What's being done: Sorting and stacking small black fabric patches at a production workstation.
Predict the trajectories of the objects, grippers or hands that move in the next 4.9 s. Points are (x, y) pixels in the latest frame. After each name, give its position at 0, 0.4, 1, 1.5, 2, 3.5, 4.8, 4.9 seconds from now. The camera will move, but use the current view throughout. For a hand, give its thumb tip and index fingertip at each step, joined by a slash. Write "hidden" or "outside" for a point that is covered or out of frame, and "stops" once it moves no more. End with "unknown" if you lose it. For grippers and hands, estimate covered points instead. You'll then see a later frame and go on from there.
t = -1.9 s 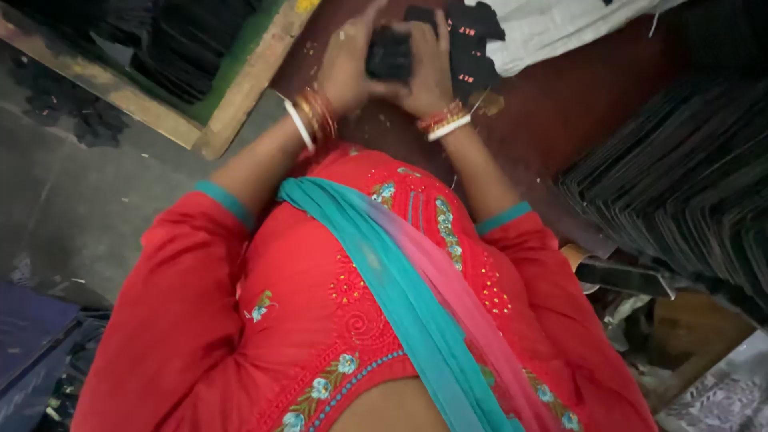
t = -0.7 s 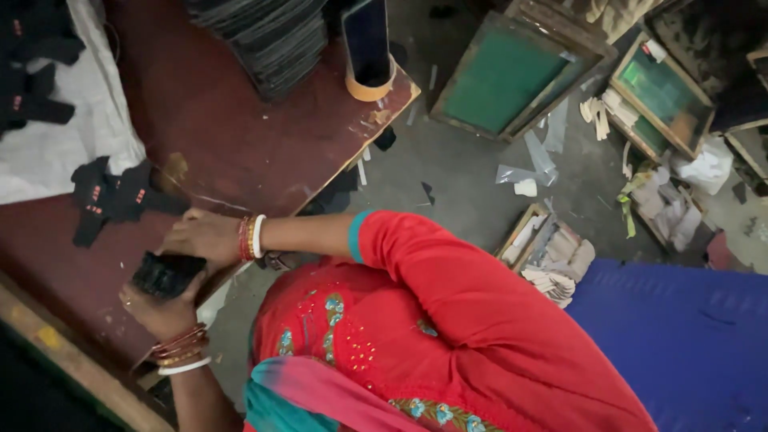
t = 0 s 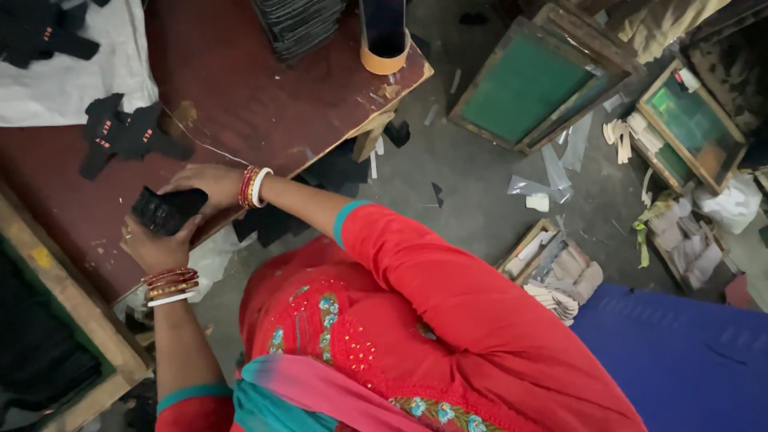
thick stack of black fabric patches: (168, 210) (171, 208) (178, 198) (189, 135) (197, 90) (94, 275) (75, 255) (72, 255)
left hand: (202, 220)/(143, 213) (200, 217)/(142, 203) (204, 212)/(149, 193) (144, 275)/(125, 265) (79, 312)/(44, 320) (46, 292)/(20, 259) (100, 285)/(27, 271) (98, 287)/(21, 276)
right hand: (194, 223)/(154, 193) (195, 213)/(160, 192) (207, 209)/(172, 184) (205, 158)/(190, 117) (208, 105)/(198, 68) (124, 279)/(96, 247) (125, 262)/(107, 245) (123, 260)/(103, 243)

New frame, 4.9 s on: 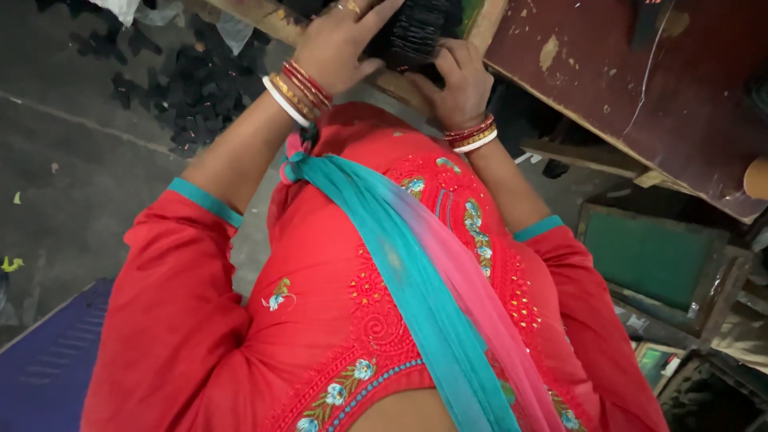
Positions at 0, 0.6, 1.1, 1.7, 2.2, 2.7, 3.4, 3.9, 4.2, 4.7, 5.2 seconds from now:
thick stack of black fabric patches: (415, 31) (426, 30) (433, 29) (435, 34) (446, 21) (440, 14) (422, 18) (425, 20) (434, 14) outside (429, 6)
small bunch of black fabric patches: hidden hidden (418, 63) (362, 73) (351, 104) (404, 45) (412, 53) (398, 94) (392, 102) (381, 102) (426, 69)
left hand: (378, 62)/outside (392, 70)/(401, 33) (405, 84)/(415, 47) (347, 97)/(345, 45) (342, 125)/(340, 82) (404, 75)/(407, 20) (392, 68)/(398, 23) (370, 97)/(380, 87) (366, 103)/(373, 90) (365, 104)/(372, 89) (380, 63)/(356, 10)
right hand: (410, 76)/(433, 55) (440, 62)/(446, 35) (446, 63)/(452, 41) (451, 81)/(467, 49) (434, 62)/(474, 3) (453, 27)/outside (435, 62)/(454, 16) (439, 57)/(468, 5) (441, 77)/(469, 22) (401, 36)/outside (422, 97)/(434, 86)

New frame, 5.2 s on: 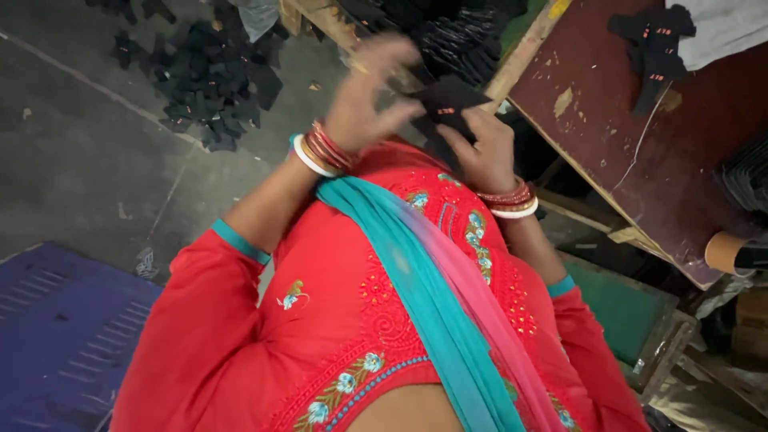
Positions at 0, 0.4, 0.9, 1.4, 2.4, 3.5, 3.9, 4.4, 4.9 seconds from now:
small bunch of black fabric patches: (446, 108) (475, 122) (469, 121) (511, 104) (440, 75) (462, 83) (465, 109) (436, 79) (419, 75)
black patch with orange lettering: (655, 74) (655, 74) (655, 74) (622, 82) (570, 93) (517, 116) (489, 109) hidden hidden
left hand: (411, 97)/(398, 50) (372, 41)/outside (390, 47)/outside (411, 76)/(396, 40) (465, 78)/(464, 76) (441, 103)/(443, 57) (465, 123)/(455, 104) (449, 94)/(457, 96) (445, 82)/(433, 91)
right hand: (441, 132)/(451, 123) (466, 136)/(474, 139) (465, 134)/(479, 137) (501, 129)/(494, 127) (526, 112)/(561, 108) (498, 114)/(510, 106) (479, 118)/(496, 101) (457, 109)/(473, 91) (521, 61)/(548, 44)

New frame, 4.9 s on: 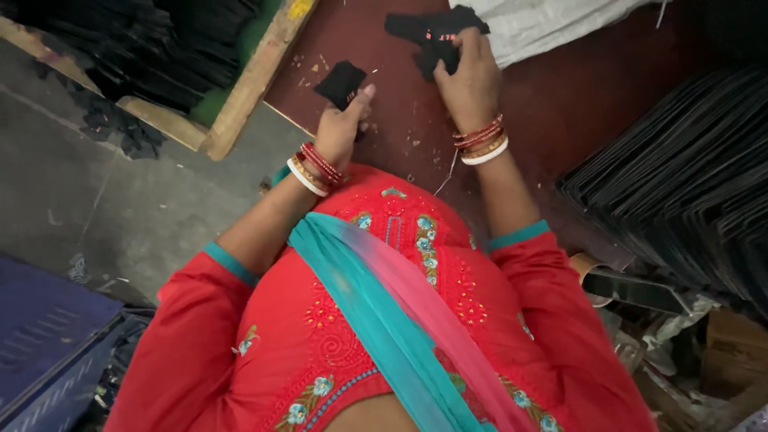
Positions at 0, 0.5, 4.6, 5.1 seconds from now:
small bunch of black fabric patches: (342, 86) (350, 80) (390, 88) (411, 93)
left hand: (368, 89)/(360, 100) (369, 91)/(373, 94) (403, 121)/(412, 98) (410, 121)/(395, 68)
right hand: (440, 59)/(460, 41) (418, 89)/(443, 75) (413, 134)/(417, 112) (438, 109)/(452, 85)

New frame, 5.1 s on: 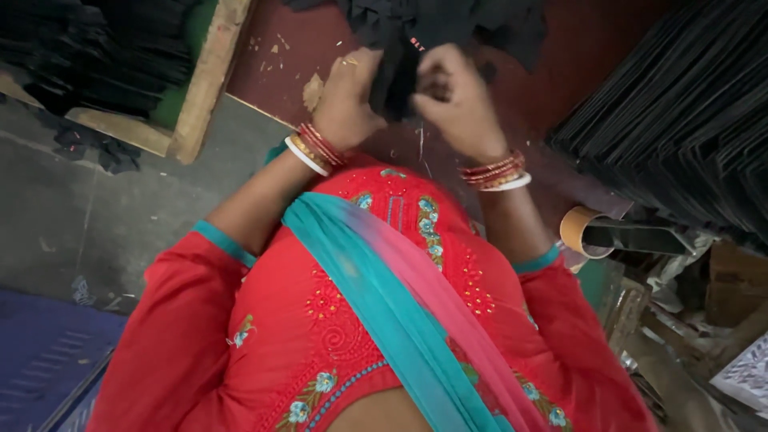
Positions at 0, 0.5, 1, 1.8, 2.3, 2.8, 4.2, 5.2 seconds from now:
small bunch of black fabric patches: (391, 78) (322, 66) (317, 60) (290, 46) (338, 63) (259, 43) (277, 54) (326, 58)
loose heap of black fabric patches: (450, 24) (438, 42) (446, 39) (426, 35) (423, 12) (419, 40) (429, 15) (429, 15)
left hand: (393, 107)/(373, 53) (354, 82)/(347, 78) (345, 75)/(346, 75) (326, 64)/(313, 65) (353, 97)/(348, 82) (304, 63)/(293, 59) (318, 82)/(307, 59) (359, 80)/(349, 58)
right hand: (421, 93)/(432, 67) (425, 68)/(431, 41) (450, 83)/(442, 60) (466, 57)/(489, 3) (402, 108)/(391, 93) outside (408, 88)/(397, 74) (375, 74)/(381, 66)

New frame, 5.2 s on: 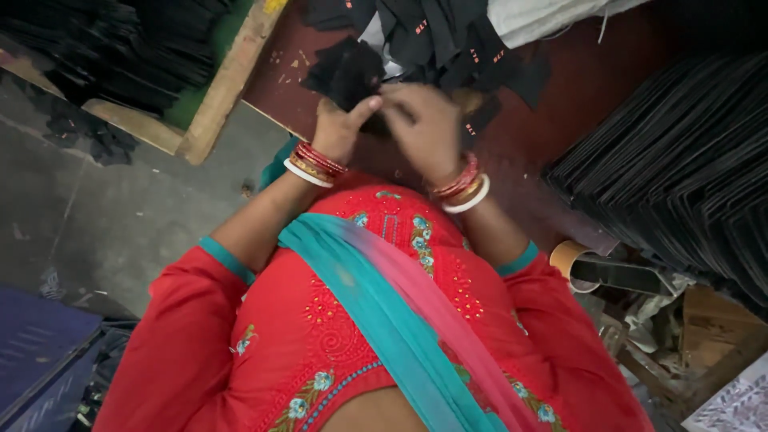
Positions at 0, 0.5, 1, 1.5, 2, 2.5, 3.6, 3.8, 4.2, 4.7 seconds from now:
small bunch of black fabric patches: (347, 74) (322, 72) (325, 71) (330, 83) (316, 73) (292, 65) (296, 73) (285, 73) (323, 85) (411, 80)
loose heap of black fabric patches: (450, 46) (419, 58) (419, 57) (435, 42) stops
left hand: (375, 97)/(367, 76) (355, 90)/(351, 83) (356, 88)/(353, 84) (347, 94)/(361, 101) (342, 103)/(342, 82) (318, 85)/(316, 64) (332, 95)/(319, 68) (320, 94)/(312, 73) (347, 118)/(358, 98) (426, 119)/(428, 102)
right hand: (394, 94)/(400, 87) (425, 23)/(457, 1) (451, 29)/(454, 6) (356, 111)/(355, 105) unknown

